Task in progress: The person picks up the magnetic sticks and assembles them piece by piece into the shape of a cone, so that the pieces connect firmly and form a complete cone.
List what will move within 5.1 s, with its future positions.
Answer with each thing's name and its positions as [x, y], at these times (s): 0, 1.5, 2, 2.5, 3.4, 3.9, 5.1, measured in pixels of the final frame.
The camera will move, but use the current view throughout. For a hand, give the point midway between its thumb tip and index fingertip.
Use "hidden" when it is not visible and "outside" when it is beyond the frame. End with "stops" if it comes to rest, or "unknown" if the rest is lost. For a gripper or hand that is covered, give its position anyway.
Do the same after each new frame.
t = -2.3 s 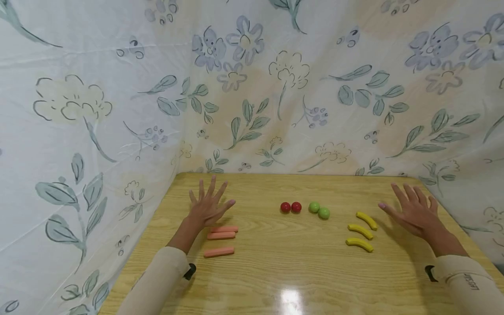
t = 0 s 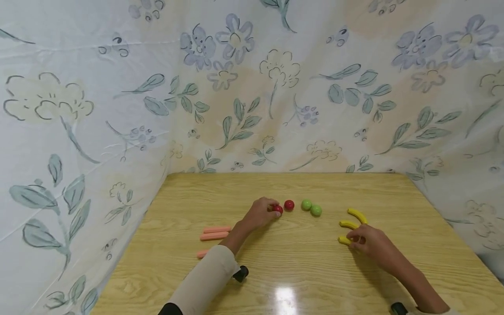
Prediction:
red magnetic ball: [278, 210] [286, 226] [290, 232] [293, 235] [295, 236] [295, 237] [303, 249]
curved yellow magnetic stick: [350, 242] [326, 234] [314, 236] [310, 240] [309, 251] [306, 254] [289, 254]
left hand: [281, 210] [292, 228] [296, 232] [300, 238] [300, 237] [296, 235] [297, 257]
right hand: [349, 245] [324, 236] [314, 238] [309, 242] [305, 242] [298, 237] [304, 249]

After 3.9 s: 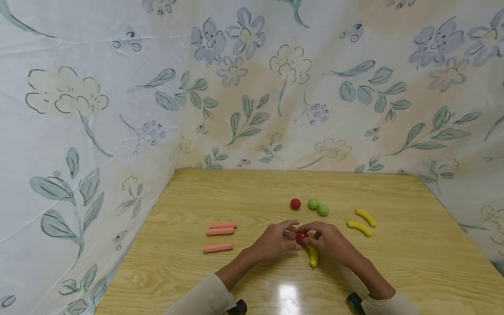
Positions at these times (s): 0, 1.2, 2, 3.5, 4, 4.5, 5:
red magnetic ball: [302, 237] [309, 249] stops
curved yellow magnetic stick: [313, 255] [295, 254] stops
curved yellow magnetic stick: [360, 227] [360, 227] [360, 227] [355, 234] [339, 238] [327, 241] [322, 242]
left hand: [303, 235] [303, 257] stops
right hand: [304, 237] [310, 249] [349, 220] [352, 233] [338, 233] [328, 234] [324, 235]

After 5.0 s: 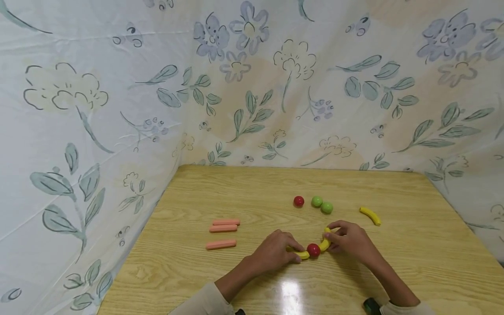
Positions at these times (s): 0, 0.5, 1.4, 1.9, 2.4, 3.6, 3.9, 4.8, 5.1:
red magnetic ball: [298, 201] [298, 201] [298, 201] [298, 201] [298, 201] [298, 202] [297, 206] [294, 217] [295, 224]
curved yellow magnetic stick: [298, 255] [298, 254] [315, 266] [319, 265] stops
curved yellow magnetic stick: [326, 241] [326, 241] [317, 234] stops
left hand: [305, 257] [303, 257] [314, 272] [319, 270] [309, 222] [305, 204] [303, 207] [301, 219] [301, 224]
right hand: [328, 233] [327, 235] [319, 233] [315, 232] [317, 234] stops

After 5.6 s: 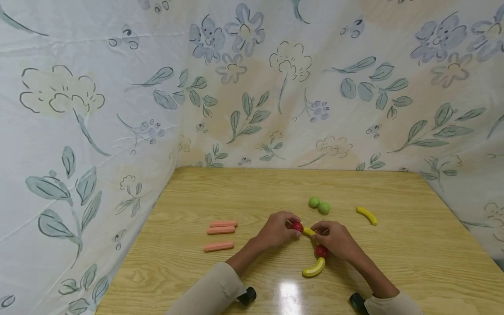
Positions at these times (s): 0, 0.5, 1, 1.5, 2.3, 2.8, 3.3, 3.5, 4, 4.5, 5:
red magnetic ball: [320, 252] [320, 252] [320, 252] [321, 253] [305, 254] [291, 249] [283, 241] stops
red magnetic ball: [297, 227] [298, 228] [298, 227] [300, 228] [323, 230] [321, 243] [315, 248] stops
curved yellow magnetic stick: [316, 270] [316, 270] [316, 269] [315, 269] [290, 249] [282, 236] [281, 226] stops
curved yellow magnetic stick: [313, 234] [313, 234] [315, 237] [316, 239] [322, 250] [309, 255] [298, 254] [298, 253] [302, 255] stops
left hand: [303, 229] [304, 227] [321, 257] [316, 274] [291, 245] [287, 228] [287, 220] [287, 219] [306, 231] [317, 245] [319, 249]
right hand: [313, 235] [314, 234] [303, 224] [301, 226] [320, 232] [322, 242] [316, 249] [316, 248] [334, 223] [355, 208] [366, 210]

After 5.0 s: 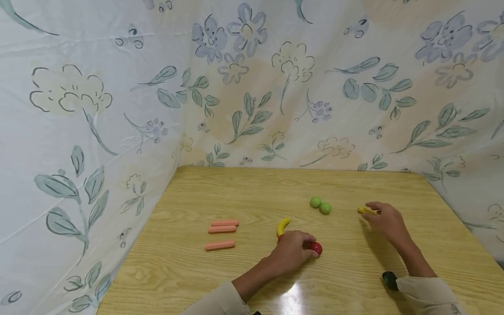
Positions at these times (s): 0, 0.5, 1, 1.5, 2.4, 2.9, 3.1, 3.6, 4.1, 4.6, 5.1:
red magnetic ball: [281, 240] [281, 240] [281, 240] [281, 240] [281, 240] [284, 241] [285, 242] [287, 243] [295, 256] stops
red magnetic ball: [316, 249] [316, 249] [316, 249] [316, 248] [316, 250] [318, 250] [318, 250] [319, 251] [325, 249] [326, 253] [327, 254]
curved yellow magnetic stick: [281, 226] [281, 226] [281, 226] [281, 226] [281, 226] [281, 226] [282, 226] [284, 228] [288, 237] [290, 236] [292, 240]
curved yellow magnetic stick: [303, 256] [303, 256] [303, 256] [303, 256] [303, 256] [303, 256] [303, 256] [301, 256] [314, 262] stops
curved yellow magnetic stick: [369, 212] [367, 217] [362, 222] [346, 229] [328, 239] [329, 240] [329, 240] [327, 237] [320, 232] stops
left hand: [320, 249] [320, 249] [320, 249] [320, 248] [320, 250] [316, 240] [306, 231] [290, 226] [293, 237] [296, 234] [303, 223]
right hand: [367, 210] [369, 216] [363, 220] [346, 223] [329, 233] [330, 234] [330, 234] [326, 235] [321, 231] stops

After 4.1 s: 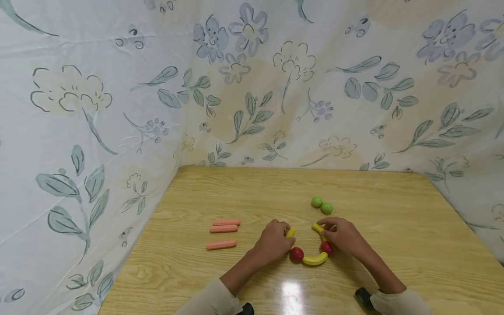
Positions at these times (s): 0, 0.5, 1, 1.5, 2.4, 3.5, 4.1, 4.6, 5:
green magnetic ball: [317, 202] [317, 202] [317, 202] [317, 202] [317, 204] [307, 210] [303, 220] [304, 223] [306, 225]
left hand: [294, 236] [297, 233] [304, 223] [315, 208] [324, 207] [314, 211] [310, 222] [312, 225] [313, 227]

